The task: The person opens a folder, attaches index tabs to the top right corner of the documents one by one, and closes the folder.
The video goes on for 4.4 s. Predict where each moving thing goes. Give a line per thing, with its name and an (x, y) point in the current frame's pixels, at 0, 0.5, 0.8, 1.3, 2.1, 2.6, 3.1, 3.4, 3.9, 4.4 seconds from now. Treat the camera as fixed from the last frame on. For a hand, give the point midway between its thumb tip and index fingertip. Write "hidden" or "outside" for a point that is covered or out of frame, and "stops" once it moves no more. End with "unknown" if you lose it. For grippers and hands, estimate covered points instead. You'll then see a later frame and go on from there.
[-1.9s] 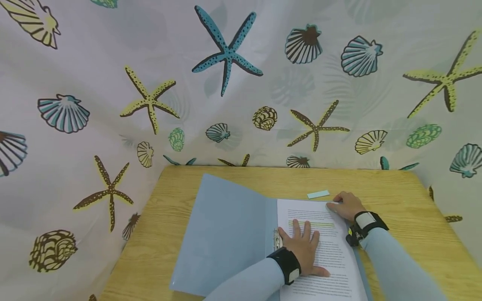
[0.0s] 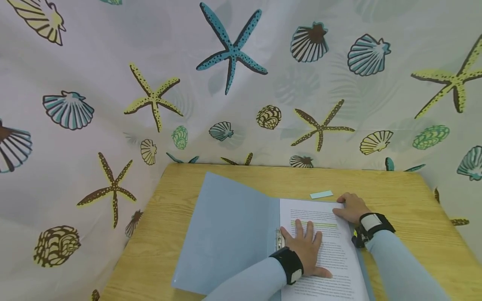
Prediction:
left hand: (323, 248) (323, 248) (325, 246) (325, 244) (279, 231) (241, 230) (236, 235) stops
right hand: (333, 203) (338, 200) (343, 210) (340, 224) (339, 226) (338, 229) (338, 232) (338, 232) (336, 232) (345, 225)

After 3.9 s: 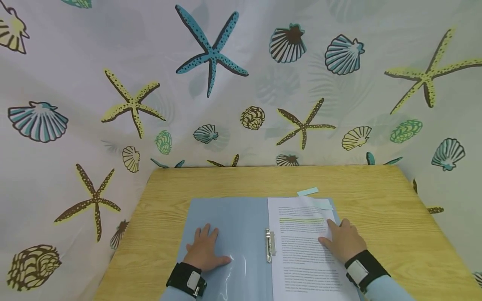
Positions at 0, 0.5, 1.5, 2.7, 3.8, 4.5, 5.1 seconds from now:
sheet with yellow highlighted line: (308, 246) (309, 245) (308, 238) (253, 245) stops
pale blue index tab: (322, 206) (330, 201) (312, 183) (228, 199) stops
left hand: (227, 239) (226, 237) (223, 221) (259, 236) (252, 239) (255, 234) (267, 230)
right hand: (323, 227) (331, 220) (312, 229) (272, 241) (272, 242) (289, 220) (316, 185)

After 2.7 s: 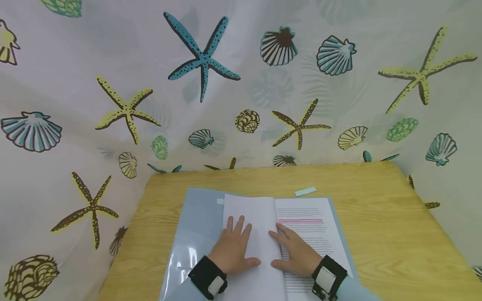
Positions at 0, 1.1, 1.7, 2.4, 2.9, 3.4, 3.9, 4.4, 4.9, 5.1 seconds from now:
pad of pale blue index tabs: (306, 191) (306, 191) (306, 191) (306, 191) (305, 192) (306, 190) (304, 209) (285, 255) (282, 258) (280, 257)
left hand: (257, 238) (250, 241) (252, 237) (264, 232) (267, 231) (271, 232) (272, 237) (280, 246) (278, 254) (277, 253)
right hand: (269, 242) (270, 244) (286, 222) (313, 185) (308, 188) (310, 188) (302, 209) (289, 248) stops

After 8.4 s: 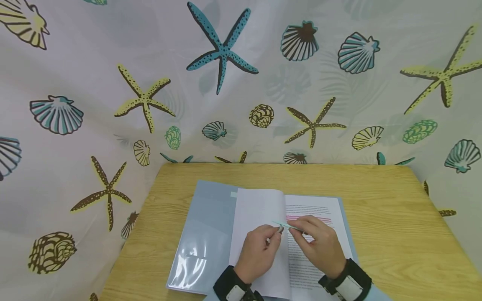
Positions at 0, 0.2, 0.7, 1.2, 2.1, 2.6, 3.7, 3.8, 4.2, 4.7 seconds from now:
pad of pale blue index tabs: (286, 226) (286, 227) (288, 229) (289, 227) (304, 210) (320, 185) (307, 182) (308, 182) (310, 179) (313, 180)
pale blue index tab: hidden hidden (281, 234) (281, 230) (272, 230) (275, 238) (280, 232) (281, 231) (282, 230) (278, 225)
left hand: (282, 227) (284, 228) (282, 238) (283, 236) (274, 232) (275, 235) (280, 228) (279, 228) (278, 228) (276, 225)
right hand: (288, 222) (287, 224) (287, 225) (290, 222) (305, 207) (319, 183) (308, 179) (310, 179) (314, 181) (308, 180)

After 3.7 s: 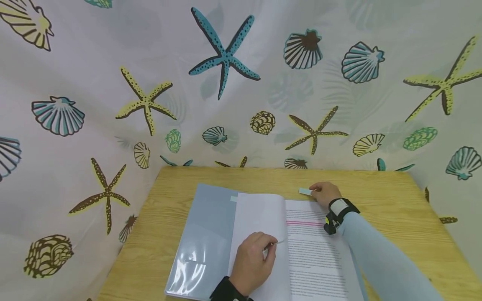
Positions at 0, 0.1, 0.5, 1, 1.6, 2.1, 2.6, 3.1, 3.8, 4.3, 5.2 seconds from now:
pale blue index tab: (277, 243) (277, 243) (279, 241) (275, 237) (281, 234) (285, 240) (290, 243) (291, 243) (327, 214) (335, 206) (325, 210)
left hand: (276, 240) (276, 240) (275, 239) (272, 236) (281, 236) (285, 239) (286, 240) (286, 239) (306, 226) (315, 245) (312, 260)
right hand: (309, 189) (311, 189) (315, 191) (308, 190) (283, 231) (288, 237) (294, 233) (295, 232) (322, 210) (331, 199) (323, 205)

